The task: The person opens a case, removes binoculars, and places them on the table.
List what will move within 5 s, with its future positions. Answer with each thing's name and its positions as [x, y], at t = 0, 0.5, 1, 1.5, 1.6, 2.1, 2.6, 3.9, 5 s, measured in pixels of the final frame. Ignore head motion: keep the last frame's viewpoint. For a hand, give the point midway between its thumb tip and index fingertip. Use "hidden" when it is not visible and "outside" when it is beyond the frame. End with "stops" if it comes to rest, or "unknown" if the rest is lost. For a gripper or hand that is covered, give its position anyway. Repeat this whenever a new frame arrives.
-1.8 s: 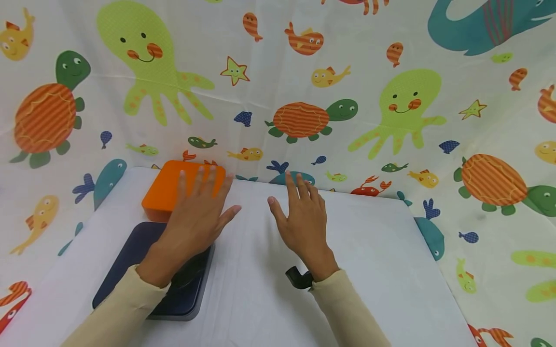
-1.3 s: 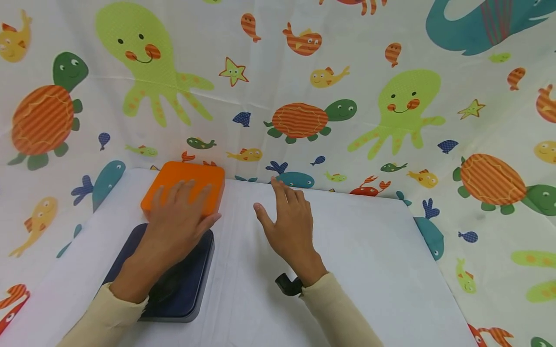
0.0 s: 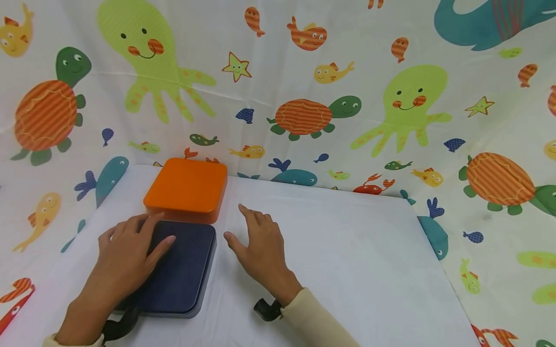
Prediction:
left hand: [162, 229] [149, 239] [139, 248] [129, 254] [128, 255] [125, 252] [124, 249] [123, 248] [116, 247]
right hand: [226, 219] [215, 228] [207, 236] [200, 244] [199, 246] [196, 253] [198, 252] [198, 255] [199, 250]

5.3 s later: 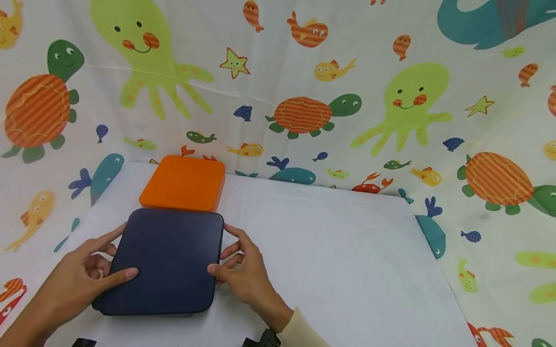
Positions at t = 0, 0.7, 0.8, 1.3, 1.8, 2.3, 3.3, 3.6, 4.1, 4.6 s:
navy square case lid: [162, 260] [205, 258] [211, 258] [240, 258] [258, 260] [274, 262] [280, 270] stops
left hand: [125, 244] [168, 248] [175, 249] [205, 250] [224, 252] [240, 252] [249, 261] [248, 263] [247, 263] [264, 268]
right hand: [209, 248] [245, 250] [251, 250] [275, 253] [293, 256] [306, 259] [309, 266] [308, 267] [308, 268] [305, 252]

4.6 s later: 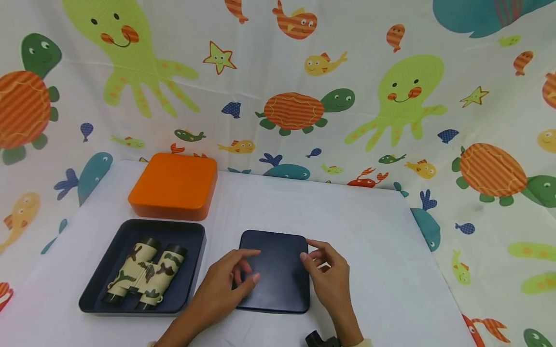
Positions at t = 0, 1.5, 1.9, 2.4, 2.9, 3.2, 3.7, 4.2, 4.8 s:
left hand: [256, 266] [129, 251] [130, 258] [131, 267] stops
right hand: [298, 249] [179, 250] [152, 258] [146, 261] [148, 261] [149, 265] [146, 271] [144, 268] [147, 265]

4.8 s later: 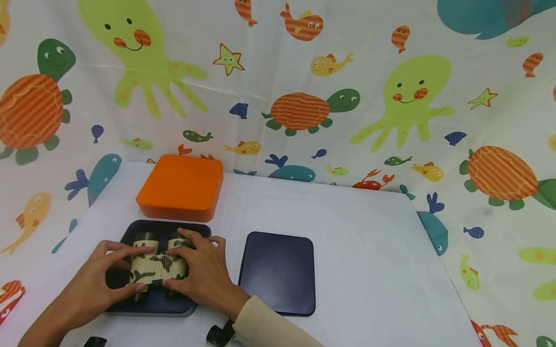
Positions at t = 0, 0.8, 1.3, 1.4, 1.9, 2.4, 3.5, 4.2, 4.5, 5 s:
camouflage binoculars: [157, 267] [158, 261] [163, 257] [169, 257] [201, 256] [231, 257] [297, 272] [328, 271] [339, 272] [353, 273]
left hand: [143, 269] [142, 260] [146, 254] [151, 255] [181, 254] [215, 254] [283, 267] [317, 267] [330, 268] [345, 271]
right hand: [156, 268] [157, 264] [164, 259] [169, 260] [200, 261] [234, 260] [300, 274] [331, 273] [343, 274] [357, 277]

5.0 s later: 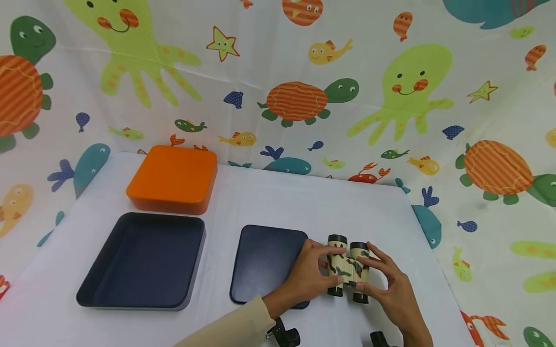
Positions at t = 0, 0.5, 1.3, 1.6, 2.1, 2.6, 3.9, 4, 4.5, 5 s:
left hand: [340, 265] [350, 266] [348, 269] [347, 269] [338, 260] [315, 238] [190, 180] [182, 175] [149, 161] [135, 161]
right hand: [352, 271] [360, 271] [359, 271] [360, 271] [360, 261] [336, 232] [228, 186] [224, 183] [209, 179] [201, 177]

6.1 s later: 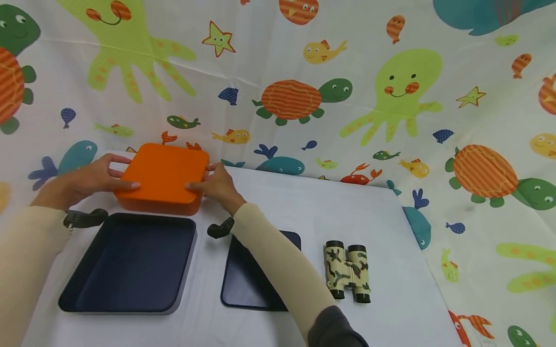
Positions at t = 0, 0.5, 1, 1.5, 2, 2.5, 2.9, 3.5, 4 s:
orange square case lid: [162, 173] [163, 172] [163, 170] [163, 170] [161, 169] [158, 166] [167, 166] [198, 169] [230, 176]
left hand: [122, 173] [125, 175] [125, 172] [123, 170] [122, 168] [117, 164] [126, 164] [160, 168] [197, 175]
right hand: [192, 178] [192, 179] [188, 176] [192, 174] [191, 174] [191, 172] [202, 170] [230, 175] [260, 183]

